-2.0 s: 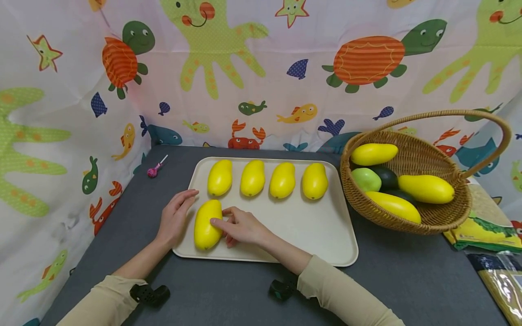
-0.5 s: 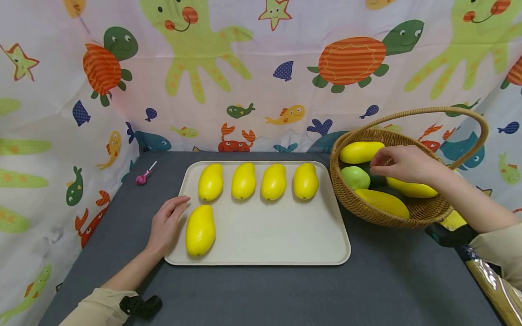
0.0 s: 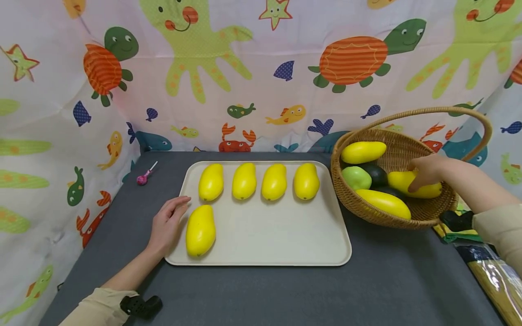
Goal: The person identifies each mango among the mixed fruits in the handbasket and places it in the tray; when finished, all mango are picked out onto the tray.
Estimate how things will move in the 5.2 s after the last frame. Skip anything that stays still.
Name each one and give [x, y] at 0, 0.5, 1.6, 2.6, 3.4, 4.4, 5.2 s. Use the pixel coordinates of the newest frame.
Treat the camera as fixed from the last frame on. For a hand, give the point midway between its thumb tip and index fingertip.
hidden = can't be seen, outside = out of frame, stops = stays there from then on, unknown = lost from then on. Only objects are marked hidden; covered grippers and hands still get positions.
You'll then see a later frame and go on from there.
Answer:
yellow mango: hidden hidden [314, 195] [250, 230] [240, 231] stops

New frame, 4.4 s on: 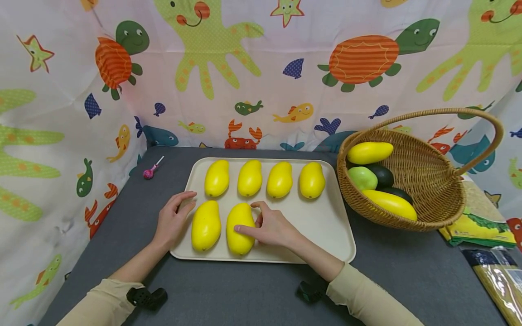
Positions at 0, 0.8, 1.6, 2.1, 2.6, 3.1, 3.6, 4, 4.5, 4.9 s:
yellow mango: [369, 152] [369, 152] [369, 152] [369, 152] [365, 151] [369, 146] [376, 159] [360, 168] [309, 198] [283, 216]
right hand: [247, 216] [254, 214] [353, 162] [364, 148] [363, 151] [370, 149] [380, 161] [365, 173] [315, 201] [288, 217]

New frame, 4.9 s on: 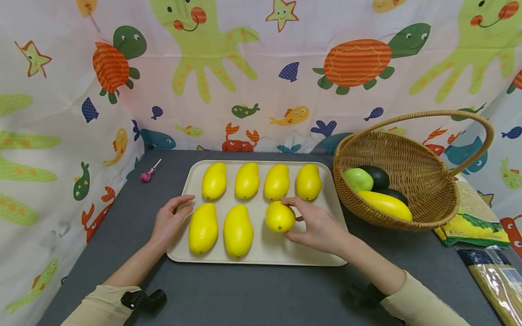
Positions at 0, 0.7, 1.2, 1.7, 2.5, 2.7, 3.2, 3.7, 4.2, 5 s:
yellow mango: [280, 217] [274, 230] [275, 233] stops
right hand: [285, 218] [280, 233] [283, 241] [282, 242] [283, 242] [286, 238] [316, 215] [359, 189] [374, 199] [374, 203]

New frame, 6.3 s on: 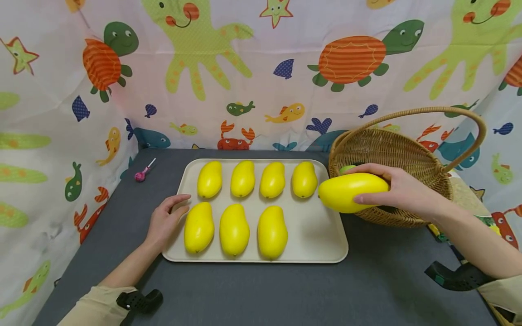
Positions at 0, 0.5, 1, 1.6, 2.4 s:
yellow mango: [353, 193] [327, 214] [315, 228] [310, 230] [311, 230]
right hand: [352, 185] [329, 203] [316, 211] stops

